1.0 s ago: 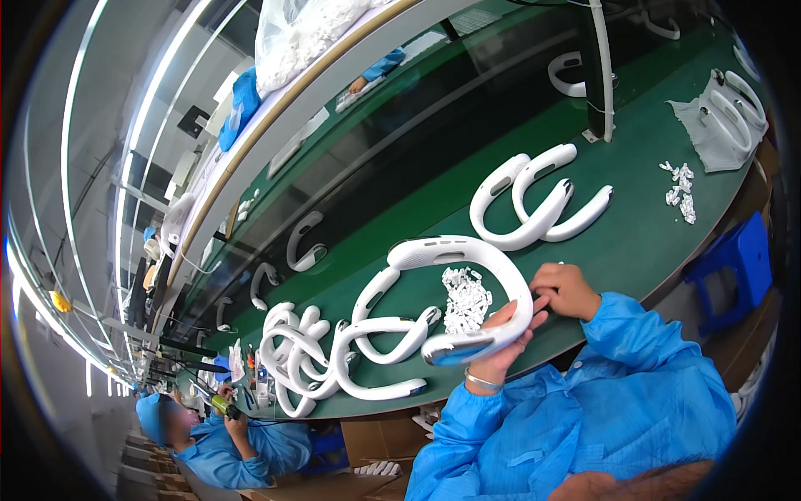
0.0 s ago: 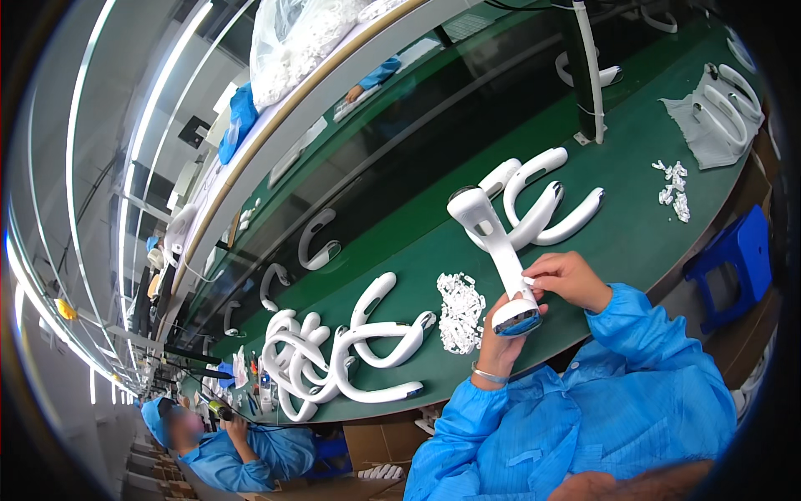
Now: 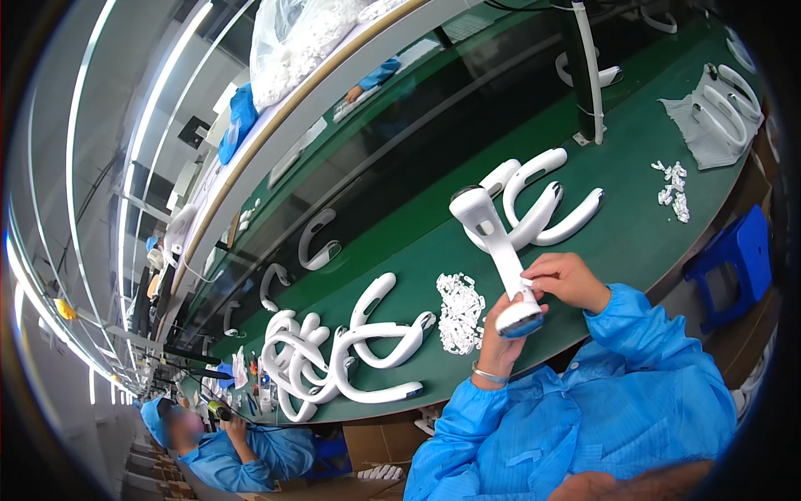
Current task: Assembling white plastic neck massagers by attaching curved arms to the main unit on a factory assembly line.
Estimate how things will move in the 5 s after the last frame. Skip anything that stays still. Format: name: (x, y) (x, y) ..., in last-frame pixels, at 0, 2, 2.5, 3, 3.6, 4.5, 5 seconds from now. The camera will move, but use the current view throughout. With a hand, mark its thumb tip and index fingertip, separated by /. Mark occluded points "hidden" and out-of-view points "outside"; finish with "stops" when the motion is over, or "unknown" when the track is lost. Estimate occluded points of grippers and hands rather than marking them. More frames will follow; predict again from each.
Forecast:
white U-shaped neck massager: (506, 261) (436, 98) (515, 111) stops
white U-shaped neck massager: (304, 244) (304, 244) (304, 244) (360, 185) (498, 285) (534, 293) (532, 307)
left hand: (519, 298)/(529, 287) (439, 174)/(436, 173) (406, 167)/(395, 171) (356, 232)/(361, 234) (508, 310)/(507, 287) (554, 327)/(535, 291) (548, 331)/(530, 299)
right hand: (538, 287)/(527, 281) (619, 221)/(617, 206) (639, 194)/(633, 191) (585, 242)/(582, 234) (559, 275)/(554, 273) (556, 317)/(552, 315) (550, 327)/(543, 303)

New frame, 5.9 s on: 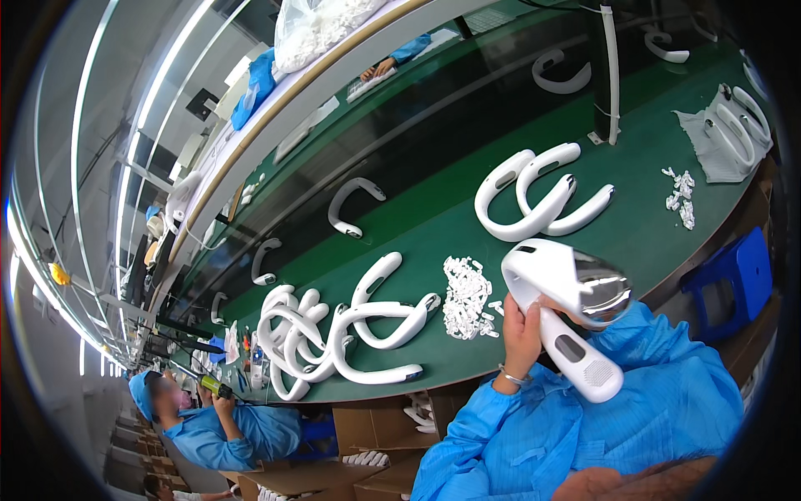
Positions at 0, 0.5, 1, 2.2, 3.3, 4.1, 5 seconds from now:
white U-shaped neck massager: (526, 291) (515, 287) (529, 283) (450, 330) (444, 325) (480, 312) (489, 306)
left hand: (537, 310)/(528, 290) (538, 317)/(535, 299) (512, 303)/(527, 288) (465, 347)/(480, 343) (472, 333)/(466, 316) (511, 316)/(498, 293) (513, 313)/(495, 290)
right hand: (543, 308)/(535, 284) (537, 340)/(533, 294) (533, 328)/(550, 317) outside (492, 285)/(490, 282) (521, 312)/(510, 303) (515, 305)/(506, 290)

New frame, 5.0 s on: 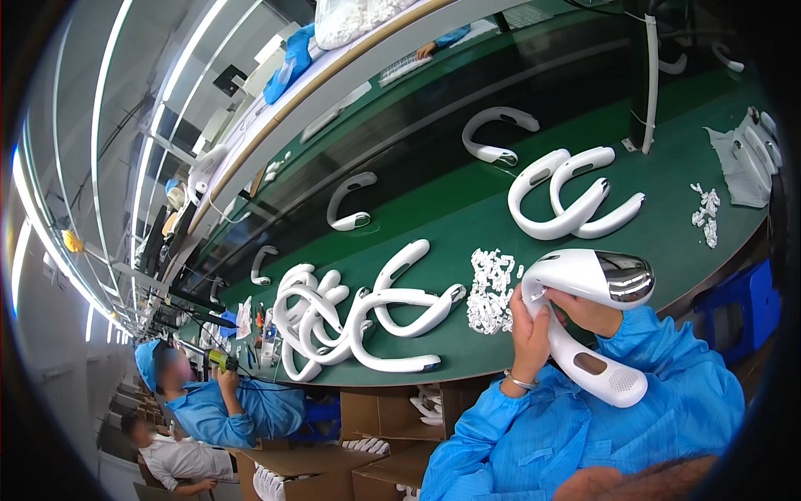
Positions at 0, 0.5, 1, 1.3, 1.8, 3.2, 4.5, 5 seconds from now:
white U-shaped neck massager: (534, 297) (546, 304) (545, 301) (544, 304) (532, 297) (532, 291) (563, 310) (560, 313)
white U-shaped neck massager: (468, 133) (468, 133) (468, 133) (468, 133) (468, 133) (594, 200) stops
left hand: (547, 309)/(531, 283) (544, 304)/(542, 285) (527, 301)/(551, 294) (535, 297)/(552, 295) (520, 287)/(535, 285) (524, 285)/(537, 283) (543, 294)/(571, 302) (542, 301)/(569, 304)
right hand: (550, 301)/(543, 285) (559, 296)/(552, 272) (552, 294)/(538, 284) (553, 296)/(540, 282) (546, 267)/(536, 257) (645, 251)/(641, 221) (575, 311)/(570, 303) (588, 301)/(585, 293)

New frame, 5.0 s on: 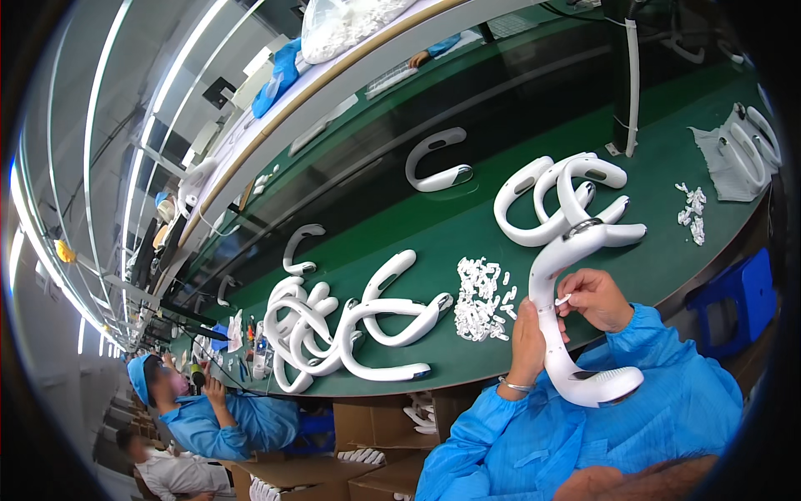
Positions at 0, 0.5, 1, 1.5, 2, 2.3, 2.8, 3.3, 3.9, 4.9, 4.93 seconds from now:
white U-shaped neck massager: (546, 316) (551, 319) (541, 315) (543, 317) (545, 325) (545, 328) (551, 316) (551, 318) (559, 317) (537, 293) (535, 291)
white U-shaped neck massager: (411, 165) (411, 165) (411, 165) (411, 165) (411, 165) (411, 165) (411, 165) (411, 165) (411, 165) (524, 106) (525, 107)
small white plastic cap: (562, 299) (563, 296) (563, 291) (552, 301) (555, 330) hidden hidden hidden hidden hidden hidden
left hand: (527, 305)/(555, 306) (533, 302)/(556, 305) (528, 306)/(549, 309) (536, 310)/(546, 298) (533, 310)/(540, 294) (540, 314)/(537, 294) (554, 326)/(547, 294) (563, 342)/(543, 300) (571, 337)/(546, 300) (548, 317)/(547, 295) (546, 317)/(545, 295)
right hand: (573, 301)/(569, 294) (570, 297)/(565, 289) (570, 291)/(566, 286) (562, 303)/(557, 296) (568, 328)/(563, 326) (558, 338)/(554, 322) (563, 343)/(566, 333) (561, 342)/(559, 329) (566, 341)/(566, 330) (578, 127)/(570, 100) (576, 131)/(566, 102)

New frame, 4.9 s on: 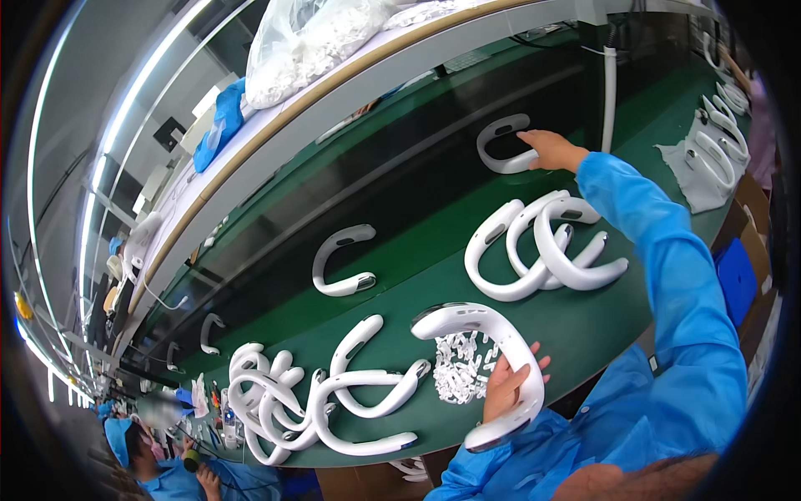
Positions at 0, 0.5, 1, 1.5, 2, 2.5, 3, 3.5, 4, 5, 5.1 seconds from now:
white U-shaped neck massager: (513, 346) (537, 319) (637, 332) (659, 279) (644, 321) (632, 335) (642, 348) (638, 365) (650, 368) (638, 370) (637, 371)
white U-shaped neck massager: (483, 152) (520, 148) (565, 217) stops
left hand: (530, 370)/(523, 347) (529, 355)/(515, 332) (562, 338)/(559, 329) (596, 319)/(586, 300) (587, 325)/(579, 308) (577, 334)/(562, 314) (591, 344)/(583, 327) (587, 355)/(577, 332) stops
right hand: (535, 169)/(523, 141) (577, 189)/(562, 171) (639, 234)/(637, 213) (639, 213)/(637, 210) (605, 315)/(603, 302) (589, 337)/(589, 320) (608, 339)/(605, 325) (599, 357)/(595, 328) (607, 375)/(597, 345) (601, 360)/(589, 340) (600, 362)/(589, 342)

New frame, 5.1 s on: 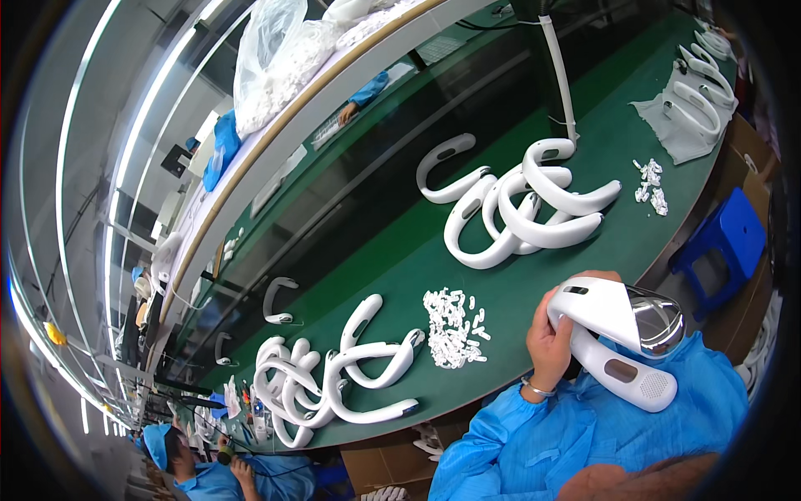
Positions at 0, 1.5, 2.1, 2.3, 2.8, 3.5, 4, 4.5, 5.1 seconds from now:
white U-shaped neck massager: (563, 316) (475, 173) stops
white U-shaped neck massager: (422, 179) (417, 162) (533, 285) (552, 273) (539, 294) (560, 290) (560, 303) (553, 303) (555, 306)
left hand: (571, 317)/(556, 292) (412, 180)/(415, 190) (513, 274)/(515, 265) (543, 275)/(549, 270) (542, 284)/(540, 279) (565, 291)/(565, 289) (567, 304)/(561, 287) (555, 305)/(550, 287) (558, 310)/(557, 292)
right hand: (577, 318)/(566, 299) (513, 167)/(496, 156) (637, 173)/(637, 163) (633, 167)/(633, 165) (629, 179)/(625, 175) (613, 214)/(610, 206) (576, 304)/(572, 299) (568, 314)/(568, 304) (574, 308)/(570, 299)

